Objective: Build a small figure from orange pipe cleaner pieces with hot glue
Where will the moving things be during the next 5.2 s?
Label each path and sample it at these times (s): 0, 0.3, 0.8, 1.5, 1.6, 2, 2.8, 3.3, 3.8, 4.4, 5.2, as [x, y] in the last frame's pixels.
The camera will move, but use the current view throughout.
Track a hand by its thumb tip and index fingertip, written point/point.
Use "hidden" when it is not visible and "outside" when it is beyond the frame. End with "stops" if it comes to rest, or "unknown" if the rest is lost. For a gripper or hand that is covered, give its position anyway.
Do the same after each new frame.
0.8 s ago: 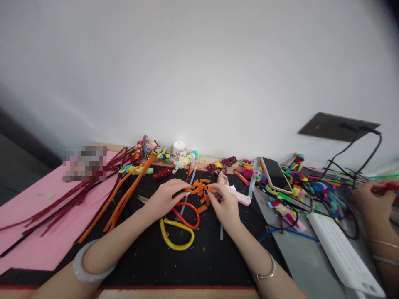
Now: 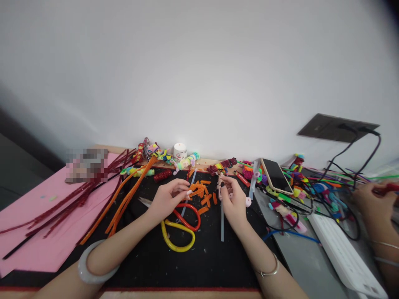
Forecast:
scissors with red and yellow handles: [173, 222] [173, 222] [173, 222] [173, 222] [173, 222] [173, 222] [173, 222] [173, 222] [173, 222] [177, 225] [218, 179]
short orange pipe cleaner piece: [191, 189] [190, 189] [190, 189] [195, 190] [197, 193] [198, 196] [201, 198] [201, 199] [191, 187] [172, 169] [174, 170]
left hand: [191, 192]/[189, 187] [190, 190]/[190, 186] [189, 190]/[189, 186] [196, 195]/[197, 189] [197, 197]/[198, 193] [197, 199]/[200, 200] [199, 204]/[202, 202] [201, 211]/[203, 208] [191, 192]/[191, 193] [176, 174]/[175, 173] [176, 176]/[175, 176]
right hand: [223, 188]/[220, 180] [231, 193]/[224, 177] [211, 196]/[211, 192] [205, 198]/[203, 193] [203, 201]/[203, 194] [202, 201]/[203, 204] [200, 202]/[205, 203] [201, 203]/[207, 203] [207, 200]/[204, 204] [191, 235]/[185, 218] [210, 195]/[214, 185]

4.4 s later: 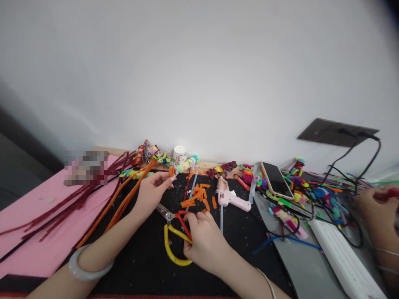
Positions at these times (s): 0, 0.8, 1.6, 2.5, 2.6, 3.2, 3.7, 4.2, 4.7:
scissors with red and yellow handles: [175, 229] [217, 184] [202, 196] [213, 196] [213, 196] [210, 197] stops
short orange pipe cleaner piece: [172, 172] [174, 173] [189, 192] [196, 199] [195, 199] [195, 202] [195, 201] [196, 198] [194, 201]
left hand: [175, 177]/[174, 176] [176, 180]/[174, 179] [189, 196]/[189, 195] [192, 202]/[191, 198] [192, 204]/[190, 200] [194, 213]/[190, 209] [195, 212]/[191, 207] [195, 206]/[191, 205] [196, 211]/[188, 207]
right hand: [190, 240]/[184, 222] [209, 200]/[213, 189] [210, 200]/[213, 192] [204, 200]/[217, 192] [203, 202]/[216, 193] [200, 202]/[214, 195] [203, 205]/[213, 196] stops

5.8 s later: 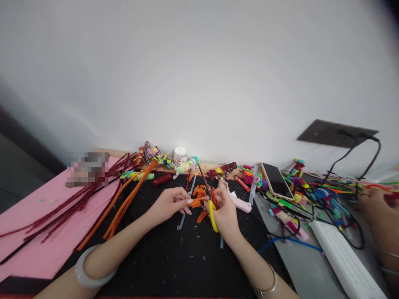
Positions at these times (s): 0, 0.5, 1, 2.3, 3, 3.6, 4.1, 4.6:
scissors with red and yellow handles: [210, 200] [215, 197] [216, 198] [210, 208] [210, 200] [184, 222] [177, 223] [177, 223]
short orange pipe cleaner piece: [196, 202] [187, 187] [198, 202] [198, 203] [179, 181] [172, 173] [185, 185] [188, 185]
left hand: [194, 201]/[190, 204] [184, 190]/[183, 192] [195, 207]/[195, 201] [196, 207]/[194, 213] [178, 183]/[179, 183] [168, 178]/[170, 174] [182, 187]/[183, 181] [186, 187]/[184, 191]
right hand: [205, 204]/[213, 197] [206, 201]/[215, 195] [204, 203]/[216, 196] [200, 208]/[209, 202] [208, 204]/[213, 195] [193, 226]/[186, 211] [221, 203]/[212, 188] [232, 204]/[229, 194]

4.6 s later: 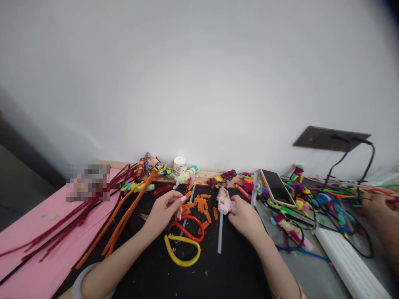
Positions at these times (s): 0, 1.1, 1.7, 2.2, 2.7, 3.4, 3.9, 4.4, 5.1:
pale pink hot glue gun: [226, 204] [219, 204] [219, 205] [219, 205] [223, 200] [239, 194] [234, 194] [231, 195] [214, 203]
short orange pipe cleaner piece: [188, 195] [187, 192] [189, 194] [189, 195] [187, 192] [167, 180] [171, 182] stops
left hand: [186, 197]/[184, 201] [185, 195]/[184, 198] [185, 198]/[182, 200] [186, 198]/[183, 200] [185, 196]/[180, 200] [165, 183]/[165, 187] [168, 184]/[168, 189] stops
right hand: [234, 213]/[230, 202] [215, 211]/[214, 215] [214, 212]/[214, 216] [214, 212]/[215, 218] [218, 207]/[220, 215] [229, 197]/[228, 206] [226, 198]/[225, 207] [225, 200]/[223, 196] [233, 201]/[227, 193]

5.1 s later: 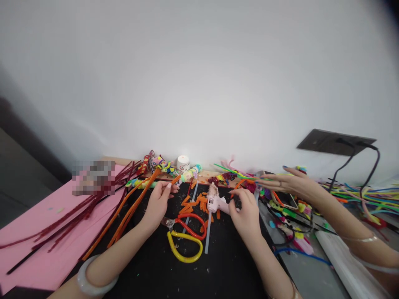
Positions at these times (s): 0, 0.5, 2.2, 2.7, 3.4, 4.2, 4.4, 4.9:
bunch of multicolored pipe cleaners: [257, 178] [253, 177] [265, 174] [269, 170] [285, 164] [249, 180] [236, 189] [249, 175]
right hand: [235, 201]/[230, 193] [251, 184]/[248, 169] [262, 171]/[257, 169] [265, 162]/[259, 165] [276, 155]/[273, 157] [248, 165]/[253, 171] [226, 184]/[231, 185] [241, 170]/[244, 171]

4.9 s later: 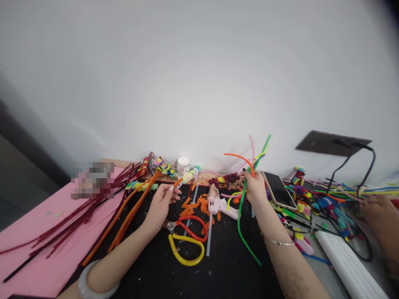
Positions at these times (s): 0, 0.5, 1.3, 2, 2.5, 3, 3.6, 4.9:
pale pink hot glue gun: [219, 205] [219, 205] [219, 205] [219, 205] [215, 202] [218, 203] [211, 206] [227, 199]
short orange pipe cleaner piece: [177, 183] [178, 183] [183, 186] [186, 189] [188, 190] [188, 189] [190, 190] [191, 193]
bunch of multicolored pipe cleaners: [249, 176] [245, 173] [224, 158] [163, 186] [117, 207] stops
right hand: [241, 171]/[245, 173] [240, 162]/[241, 164] [226, 142]/[228, 146] unknown

